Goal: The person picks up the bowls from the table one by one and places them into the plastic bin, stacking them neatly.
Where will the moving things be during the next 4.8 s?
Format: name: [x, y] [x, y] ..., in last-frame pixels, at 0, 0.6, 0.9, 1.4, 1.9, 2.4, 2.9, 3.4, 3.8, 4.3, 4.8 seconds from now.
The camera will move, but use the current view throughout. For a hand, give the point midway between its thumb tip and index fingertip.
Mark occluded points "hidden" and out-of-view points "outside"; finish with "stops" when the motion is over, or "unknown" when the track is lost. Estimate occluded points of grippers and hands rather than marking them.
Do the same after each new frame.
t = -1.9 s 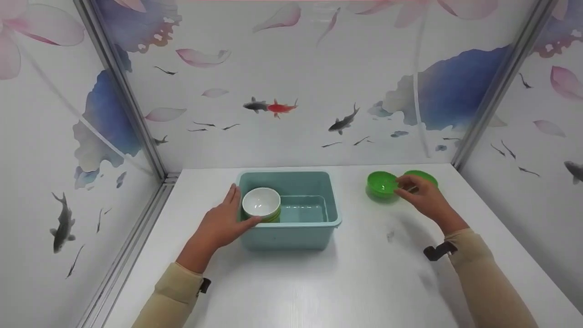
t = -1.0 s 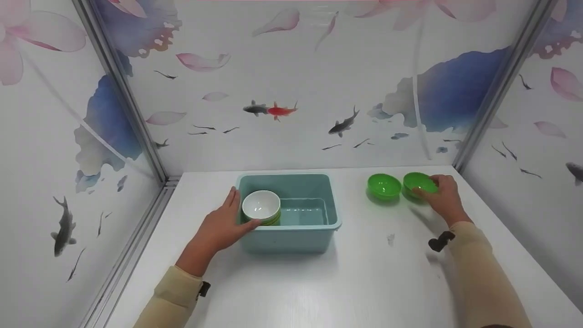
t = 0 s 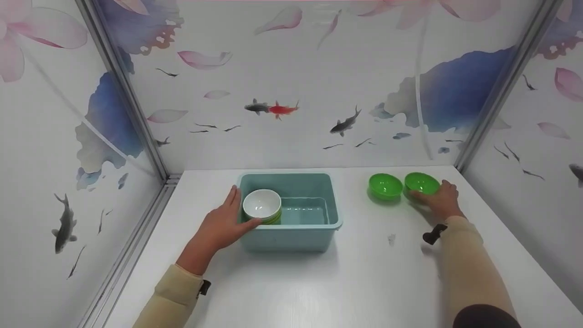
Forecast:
green plastic bowl: [422, 185] [421, 185] [420, 184] [422, 186] [422, 183] [416, 180] [403, 179] [387, 176] [373, 175] [358, 173] [339, 174]
right hand: [430, 187] [429, 187] [428, 186] [429, 187] [428, 185] [422, 181] [410, 180] [394, 177] [381, 175] [366, 173] [348, 173]

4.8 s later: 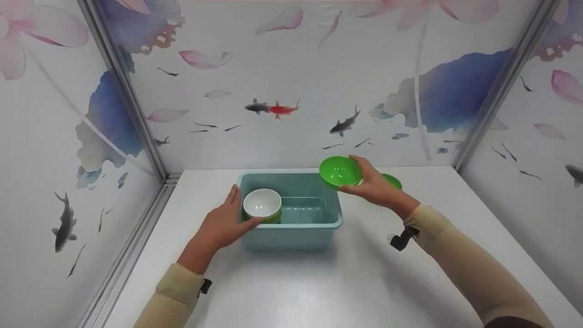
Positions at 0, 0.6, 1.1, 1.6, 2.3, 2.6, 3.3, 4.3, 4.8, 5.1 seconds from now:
green plastic bowl: [340, 173] [324, 174] [304, 177] [292, 176] [275, 175] [270, 174] [265, 183] [262, 194] [261, 196] [260, 199]
right hand: [348, 173] [331, 175] [313, 177] [301, 177] [283, 177] [278, 175] [273, 184] [271, 193] [268, 197] [268, 199]

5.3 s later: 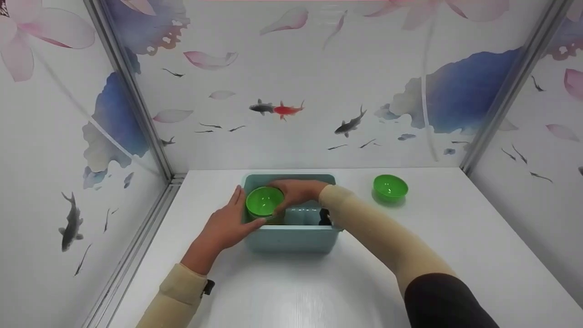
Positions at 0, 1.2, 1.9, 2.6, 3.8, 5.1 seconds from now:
right hand: [273, 203] [285, 195] [346, 181] [401, 185] [407, 191] unknown

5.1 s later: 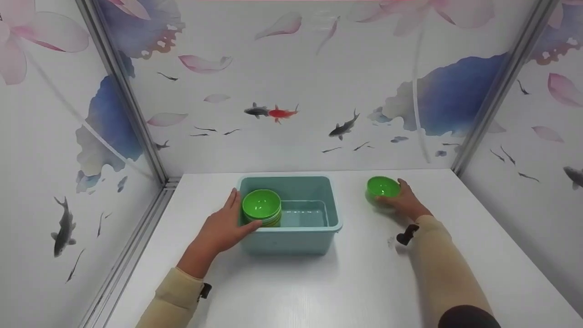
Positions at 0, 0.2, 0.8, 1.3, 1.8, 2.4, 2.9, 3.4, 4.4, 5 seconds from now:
green plastic bowl: [383, 189] [382, 189] [382, 189] [383, 187] [378, 183] [374, 182] [370, 182] [369, 182] [345, 179] [324, 180]

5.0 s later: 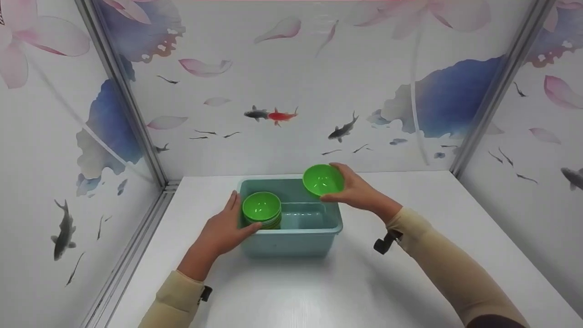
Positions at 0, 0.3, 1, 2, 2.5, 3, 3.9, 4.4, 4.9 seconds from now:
green plastic bowl: [323, 181] [313, 182] [291, 183] [269, 175] [266, 178] [263, 191] [260, 200] stops
right hand: [329, 182] [319, 184] [298, 182] [276, 176] [273, 180] [269, 191] [266, 199] [267, 203] [266, 205]

